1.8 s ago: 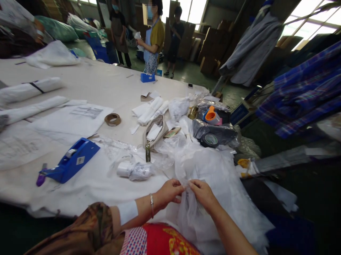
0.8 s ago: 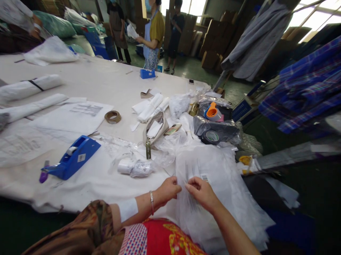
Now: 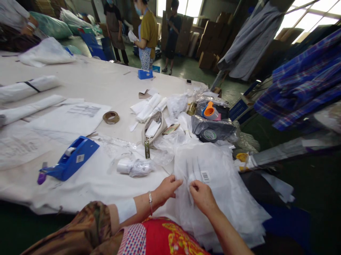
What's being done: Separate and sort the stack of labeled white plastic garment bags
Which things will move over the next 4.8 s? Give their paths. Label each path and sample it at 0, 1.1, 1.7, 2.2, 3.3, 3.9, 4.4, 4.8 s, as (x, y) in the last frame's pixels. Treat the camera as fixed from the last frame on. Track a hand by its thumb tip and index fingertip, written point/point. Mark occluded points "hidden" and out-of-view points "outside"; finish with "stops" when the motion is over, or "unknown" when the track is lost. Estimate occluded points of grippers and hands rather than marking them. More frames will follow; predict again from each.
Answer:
bunch of white plastic garment bags: (209, 186) (208, 181) (259, 189) (281, 206) (282, 207) (216, 188) (243, 194) (251, 198)
left hand: (184, 182)/(182, 183) (194, 203)/(194, 184) (182, 191)/(184, 186) (187, 187)/(184, 183) (195, 192)/(190, 194) (213, 204)/(210, 206) (209, 182)/(213, 183) (186, 186)/(187, 185)
right hand: (191, 187)/(190, 190) (188, 184)/(191, 178) (269, 192)/(270, 193) (298, 212)/(297, 213) (305, 214)/(302, 216) (214, 193)/(213, 188) (252, 203)/(252, 200) (268, 211)/(268, 208)

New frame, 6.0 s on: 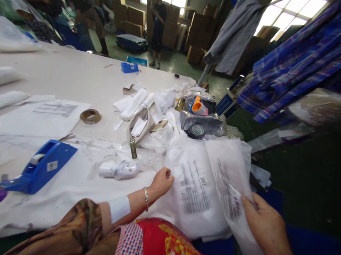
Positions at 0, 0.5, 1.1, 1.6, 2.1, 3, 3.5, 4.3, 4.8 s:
bunch of white plastic garment bags: (230, 188) (221, 186) (212, 182) (224, 186) (215, 189) (228, 187) (210, 187) (219, 184) (218, 183)
left hand: (172, 177)/(171, 173) (178, 183)/(175, 179) (212, 197)/(212, 181) (174, 182)/(173, 177) (182, 185)/(183, 183) (174, 177)/(172, 172) (184, 189)/(182, 189) (173, 177)/(174, 174) (178, 187)/(177, 189)
right hand: (243, 196)/(242, 194) (230, 194)/(229, 191) (210, 197)/(213, 185) (237, 193)/(235, 190) (226, 193)/(223, 189) (241, 191)/(239, 190) (221, 192)/(217, 191) (232, 193)/(230, 191) (228, 193)/(226, 190)

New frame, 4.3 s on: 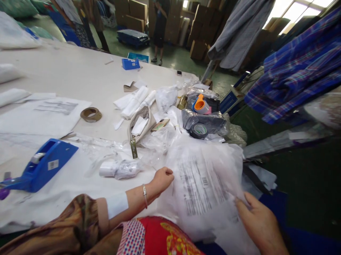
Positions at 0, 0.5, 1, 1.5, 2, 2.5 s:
bunch of white plastic garment bags: (223, 188) (222, 186) (210, 180) (231, 185) (230, 188) (230, 182)
left hand: (174, 179)/(175, 175) (180, 189)/(178, 190) (208, 195)/(209, 197) (175, 181)/(172, 176) (174, 178)/(173, 181) (188, 182)/(186, 177)

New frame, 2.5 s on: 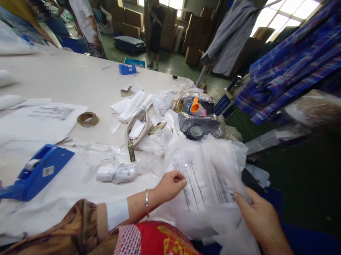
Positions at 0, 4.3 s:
right hand: (234, 191)/(232, 188) (200, 184)/(201, 173)

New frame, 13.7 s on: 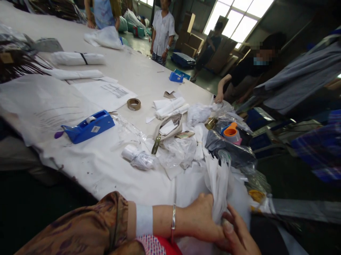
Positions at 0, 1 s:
bunch of white plastic garment bags: (218, 188) (242, 215)
left hand: (232, 242)/(219, 211) outside/(230, 244)
right hand: (225, 218)/(224, 206) (249, 221)/(241, 216)

